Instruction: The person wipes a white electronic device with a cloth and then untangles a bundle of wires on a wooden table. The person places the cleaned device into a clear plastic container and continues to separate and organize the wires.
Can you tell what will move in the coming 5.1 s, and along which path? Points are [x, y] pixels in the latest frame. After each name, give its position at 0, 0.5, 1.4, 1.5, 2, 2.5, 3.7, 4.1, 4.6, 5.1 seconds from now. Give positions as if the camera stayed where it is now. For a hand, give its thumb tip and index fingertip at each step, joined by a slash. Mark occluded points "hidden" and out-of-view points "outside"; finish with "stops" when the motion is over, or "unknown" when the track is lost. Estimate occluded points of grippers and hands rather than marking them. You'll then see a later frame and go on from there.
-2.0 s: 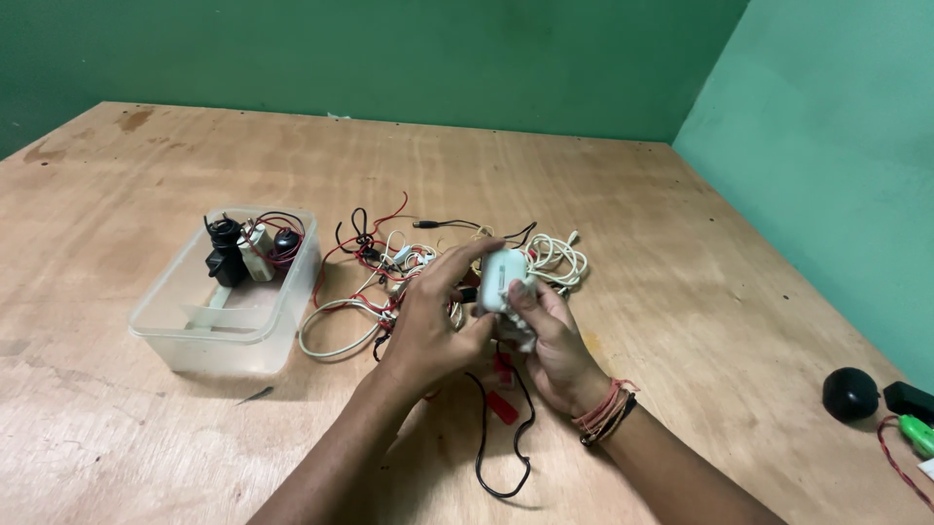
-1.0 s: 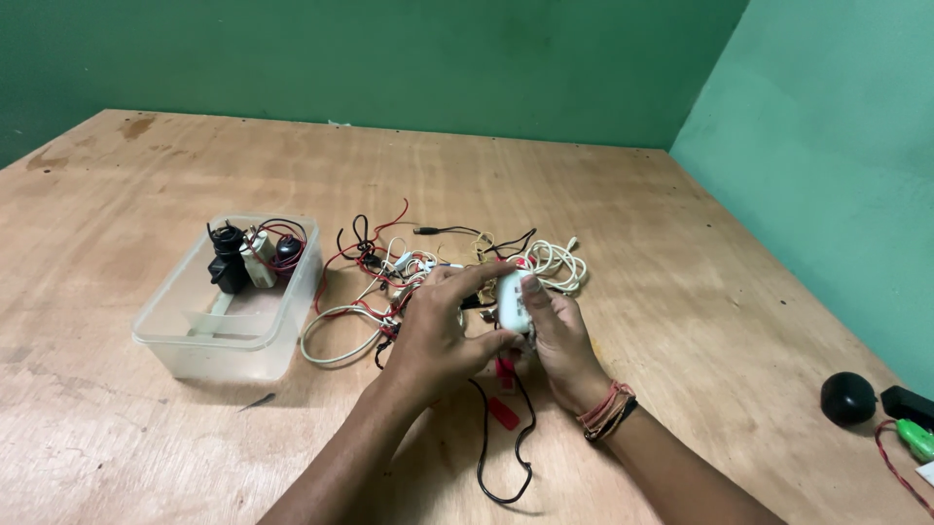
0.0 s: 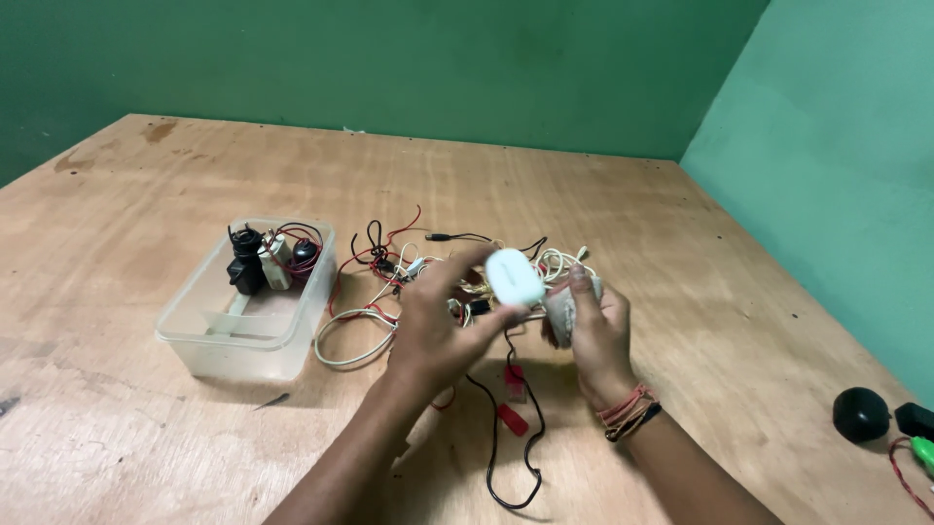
white earbud case: [515, 279] [504, 289] [588, 270] [591, 272] [574, 274] [566, 277] [546, 276] [544, 280] [508, 295] [508, 298]
grey cloth: [563, 311] [536, 316] [592, 307] [594, 307] [582, 310] [576, 313] [558, 316] [556, 320] [528, 335] [525, 336]
white earbud: hidden hidden hidden hidden hidden hidden hidden [408, 267] [481, 295] [485, 298]
left hand: [518, 311]/[491, 249] [497, 277]/[484, 287] [424, 244]/[423, 230] [441, 264]/[441, 240] [431, 264]/[449, 247] [430, 272]/[431, 270] [428, 284]/[433, 272] [416, 276]/[421, 257] [476, 307]/[481, 286] [486, 309]/[493, 292]
right hand: [577, 270]/[551, 289] [532, 301]/[522, 272] [602, 271]/[593, 274] [606, 275]/[599, 273] [592, 280]/[587, 273] [584, 280]/[581, 273] [563, 282]/[559, 274] [559, 284]/[552, 277] [529, 309]/[522, 285] [521, 309]/[515, 289]

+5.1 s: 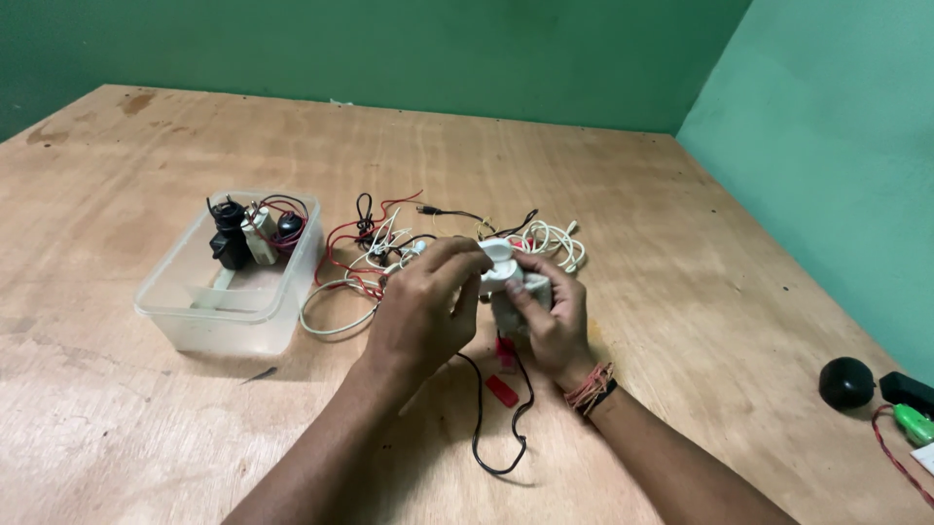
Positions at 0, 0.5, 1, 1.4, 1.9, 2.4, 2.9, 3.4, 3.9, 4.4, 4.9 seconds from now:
grey cloth: [515, 306] [515, 305] [517, 303] [517, 308] [517, 308] [519, 304] [506, 273] [526, 277] [509, 284] [516, 282] [527, 280]
left hand: [476, 277]/[483, 261] [480, 277]/[477, 255] [478, 274]/[466, 262] [465, 250]/[454, 224] [469, 266]/[472, 245] [483, 282]/[484, 245] [478, 280]/[471, 252] [499, 294]/[499, 259] [480, 285]/[481, 230] [493, 290]/[483, 236] [497, 305]/[499, 248]
right hand: [512, 279]/[505, 259] [513, 281]/[507, 260] [516, 278]/[513, 257] [516, 280]/[507, 259] [516, 278]/[505, 260] [520, 271]/[518, 244] [507, 272]/[510, 232] [528, 265]/[515, 248] [515, 271]/[494, 250] [523, 265]/[506, 233] [534, 268]/[512, 239]

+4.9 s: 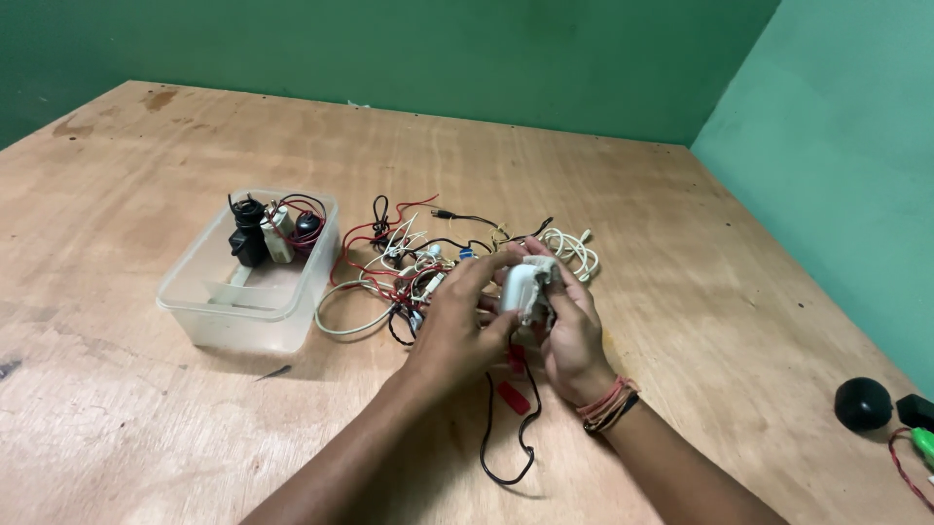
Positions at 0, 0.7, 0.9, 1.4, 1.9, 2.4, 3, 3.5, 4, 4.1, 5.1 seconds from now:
white earbud case: [520, 290] [521, 273] [505, 273] [426, 195] [243, 236] [242, 234] hidden hidden hidden hidden hidden
grey cloth: [541, 287] [537, 308] [521, 315] [478, 311] [511, 298] [513, 299] [512, 301] [513, 301] [548, 283] [569, 276] [583, 274]
left hand: [512, 311]/[517, 254] [512, 298]/[506, 232] [501, 300]/[490, 242] [427, 209]/[413, 175] [226, 239]/[219, 222] [228, 248]/[221, 230] [216, 266]/[196, 257] [200, 264]/[189, 253] [207, 249]/[207, 229] [268, 223]/[257, 204] [284, 309]/[251, 271]
right hand: [549, 275]/[527, 246] [555, 275]/[514, 266] [543, 278]/[505, 268] [502, 294]/[472, 272] [531, 276]/[512, 262] [531, 279]/[513, 264] [529, 281]/[513, 268] [529, 280]/[513, 269] [570, 264]/[556, 253] [591, 262]/[584, 253] [602, 261]/[600, 256]

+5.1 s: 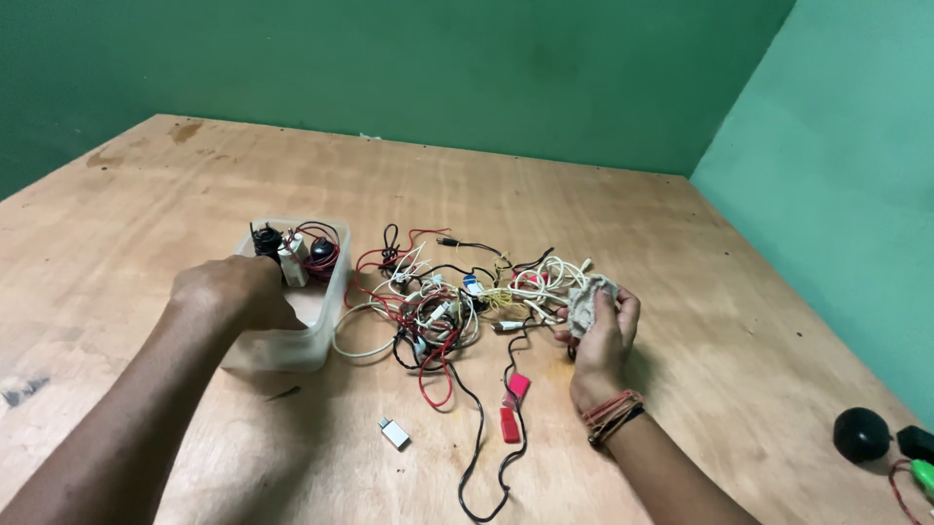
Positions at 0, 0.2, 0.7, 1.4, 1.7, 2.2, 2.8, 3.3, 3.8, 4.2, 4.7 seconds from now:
grey cloth: [587, 305] [587, 305] [585, 305] [586, 307] [582, 307] [582, 309] [611, 301] [618, 291] [582, 302] [588, 312] [599, 335]
white USB cable: [366, 330] [366, 330] [366, 330] [366, 330] [366, 330] [366, 330] [366, 330] [487, 294] [429, 273] [440, 258] [570, 303]
left hand: [297, 337]/[268, 300] [294, 334]/[271, 295] [294, 326]/[265, 291] [286, 320]/[254, 279] [237, 285]/[228, 283] [271, 323]/[251, 291] [395, 274]/[377, 272] [480, 296]/[478, 284] [427, 274]/[421, 269] [428, 261]/[427, 257] [529, 311]/[541, 308]
right hand: [605, 292]/[602, 287] [602, 293]/[600, 288] [601, 292]/[600, 288] [600, 294]/[598, 290] [599, 293]/[597, 289] [598, 293]/[594, 288] [629, 291]/[626, 281] [624, 283]/[623, 275] [570, 300]/[573, 284] [575, 310]/[583, 294] [531, 313]/[521, 293]

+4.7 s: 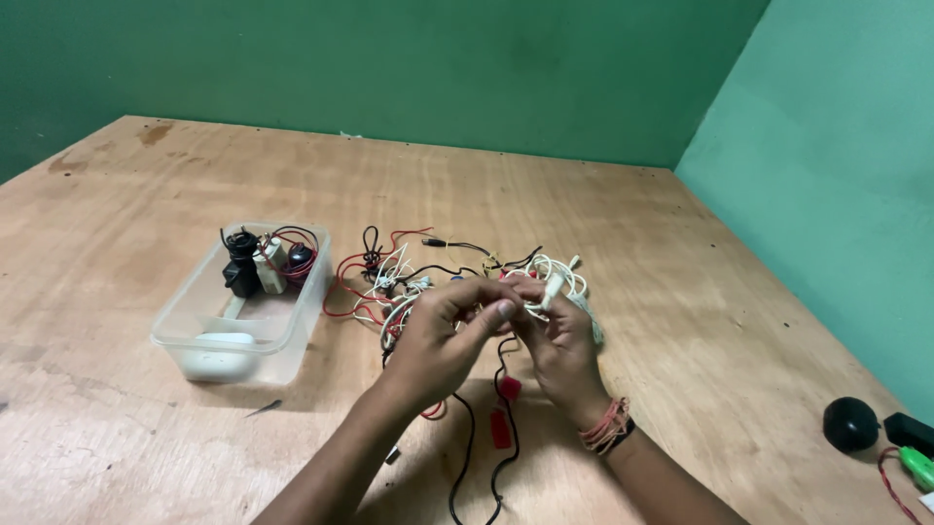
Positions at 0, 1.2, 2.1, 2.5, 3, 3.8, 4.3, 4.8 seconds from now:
white USB cable: [544, 299] [595, 321] [532, 297] [581, 283] [648, 247] [567, 263] [611, 267] [641, 272]
tangled bundle of wires: [406, 299] [446, 299] [422, 299] stops
left hand: [508, 305]/[521, 301] [455, 326]/[459, 275] [494, 306]/[489, 288] [445, 300]/[450, 286] [446, 286]/[444, 278] [484, 307]/[481, 296] [461, 293]/[459, 266] [443, 298]/[442, 286]
right hand: [512, 306]/[501, 287] [664, 245]/[651, 250] [516, 310]/[527, 303] [585, 286]/[610, 287] [694, 246]/[696, 253] [560, 276]/[594, 291] [613, 250]/[611, 253] [670, 252]/[681, 256]

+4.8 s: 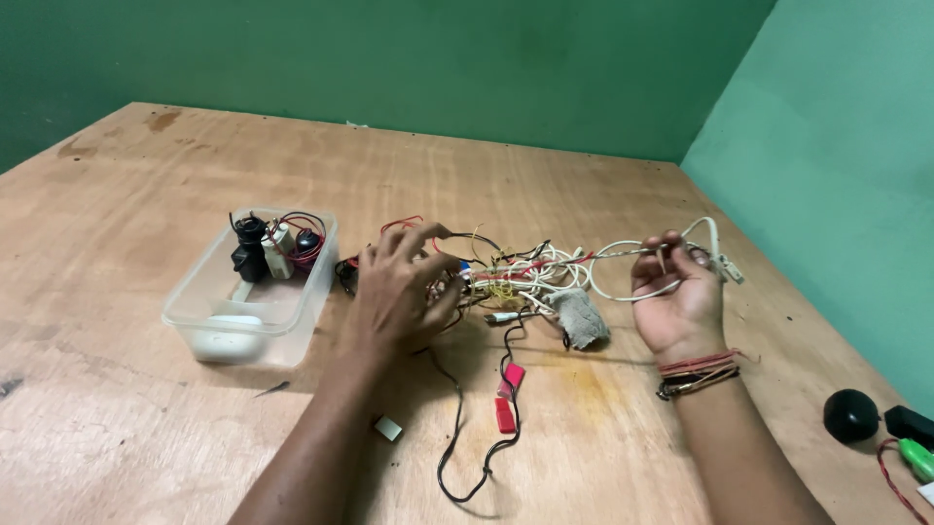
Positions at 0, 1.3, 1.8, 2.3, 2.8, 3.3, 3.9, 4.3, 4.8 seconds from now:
white USB cable: [649, 264] [647, 261] [635, 262] [720, 253] [519, 316] [630, 289] [657, 266] [681, 262] [652, 282]
tangled bundle of wires: [435, 280] [403, 286] [403, 286] [393, 282] [404, 284] [398, 288] [437, 292] [425, 299] [425, 299]
left hand: [452, 285]/[451, 274] [472, 287]/[485, 245] [536, 340]/[529, 296] [472, 287]/[458, 285] [484, 298]/[476, 296] [471, 266]/[479, 260] [434, 248]/[437, 251] [414, 264]/[381, 212] [493, 304]/[495, 295]
right hand: [679, 244]/[690, 248] [656, 235]/[634, 249] [675, 232]/[659, 246] [818, 237]/[796, 246] [512, 310]/[499, 280] [599, 261]/[591, 265] [645, 245]/[638, 253] [684, 244]/[685, 250] [633, 247]/[604, 254]

